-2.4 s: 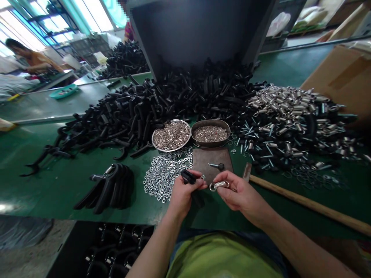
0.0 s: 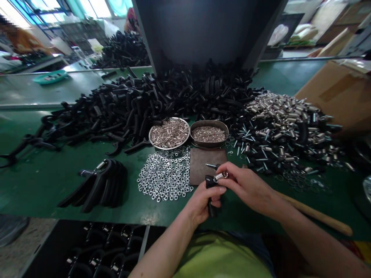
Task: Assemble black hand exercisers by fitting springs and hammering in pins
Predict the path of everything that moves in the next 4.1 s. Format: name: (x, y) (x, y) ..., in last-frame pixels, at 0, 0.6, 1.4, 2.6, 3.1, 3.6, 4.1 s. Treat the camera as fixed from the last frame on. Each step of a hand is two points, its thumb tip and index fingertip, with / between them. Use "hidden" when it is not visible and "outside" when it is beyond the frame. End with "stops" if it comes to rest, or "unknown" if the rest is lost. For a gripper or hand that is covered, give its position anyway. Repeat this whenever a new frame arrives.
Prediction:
black exerciser handle: (210, 194) (206, 197) (208, 188) (199, 189) (199, 186) (196, 183) (197, 174)
silver coil spring: (220, 176) (212, 176) (210, 180) (196, 168) (194, 165) (190, 162) (201, 156)
adjusting screw with black knob: (213, 166) (213, 166) (213, 166) (206, 179) (207, 179) (206, 176) (210, 173)
left hand: (228, 190)/(220, 185) (217, 195)/(212, 190) (216, 187)/(217, 191) (196, 172)/(200, 178) (199, 172)/(203, 185) (196, 170)/(199, 180) (206, 174)/(194, 171)
right hand: (220, 178)/(217, 176) (225, 177)/(224, 177) (213, 188)/(211, 188) (209, 183)/(204, 182) (209, 170)/(205, 176) (206, 180)/(203, 172) (213, 166)/(213, 175)

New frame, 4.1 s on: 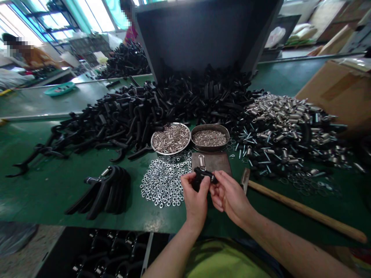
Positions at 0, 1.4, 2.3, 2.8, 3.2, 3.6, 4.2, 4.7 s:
black exerciser handle: (198, 179) (206, 182) (205, 183) (208, 183) (208, 184) (204, 178) (203, 184) (206, 174)
silver coil spring: (202, 161) (213, 172) (213, 174) (216, 172) (216, 172) (213, 171) (204, 160) (215, 162)
adjusting screw with black knob: (212, 178) (208, 187) (208, 186) (211, 186) (207, 182) (203, 178) (197, 172) hidden
left hand: (207, 179)/(195, 176) (214, 191)/(204, 176) (213, 193)/(204, 178) (214, 191)/(208, 171) (215, 193)/(211, 171) (213, 184)/(205, 166) (193, 166)/(202, 169) (216, 180)/(210, 164)
right hand: (213, 172)/(214, 180) (186, 142)/(185, 144) (226, 179)/(217, 173) (253, 179)/(251, 179) (209, 141)/(211, 140) (213, 136)/(213, 137) (211, 171)/(211, 173) (217, 171)/(216, 173)

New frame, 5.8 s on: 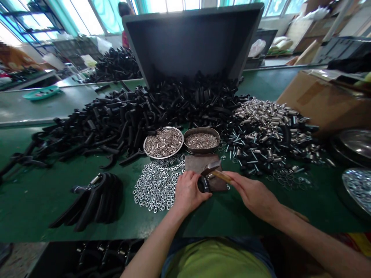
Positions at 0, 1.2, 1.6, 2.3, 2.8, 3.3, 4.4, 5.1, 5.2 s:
black exerciser handle: (202, 184) (214, 177) (215, 176) (210, 179) (206, 171) (207, 170) (200, 167) (198, 167) (197, 166)
silver coil spring: (211, 176) (227, 175) (228, 171) (222, 167) (217, 163) (210, 156) (202, 155) (198, 152) (198, 154)
adjusting screw with black knob: hidden hidden hidden hidden (217, 173) (215, 169) (208, 166) stops
wooden-handled hammer: (252, 194) (278, 198) (285, 196) (263, 199) (290, 211) (243, 189) stops
left hand: (209, 194)/(202, 178) (213, 178)/(215, 178) (215, 175)/(217, 176) (206, 178)/(207, 175) (205, 175)/(206, 173) (206, 181)/(205, 170) (199, 170)/(202, 169) (200, 171)/(195, 164) (199, 170)/(198, 166)
right hand: (233, 182)/(222, 174) (261, 179)/(248, 171) (260, 183)/(249, 167) (240, 182)/(232, 171) (246, 192)/(244, 176) unknown

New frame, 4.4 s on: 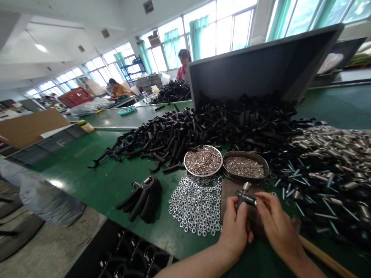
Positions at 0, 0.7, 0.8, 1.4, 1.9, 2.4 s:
black exerciser handle: (243, 200) (241, 199) (239, 198) (259, 231) (253, 234) (265, 256)
silver coil spring: (246, 187) (241, 182) (241, 183) (251, 199) (246, 199) (256, 207)
black hooked exerciser handle: (173, 168) (173, 168) (173, 168) (171, 166) (206, 199) (242, 214)
left hand: (241, 203)/(244, 203) (243, 205)/(237, 194) (241, 203)/(240, 198) (174, 168)/(177, 165) (216, 194)/(213, 187) (269, 236)/(252, 216)
right hand: (257, 201)/(257, 203) (256, 191)/(255, 210) (248, 193)/(248, 204) (249, 206)/(247, 207) (253, 206)/(246, 208) (264, 217)/(255, 220)

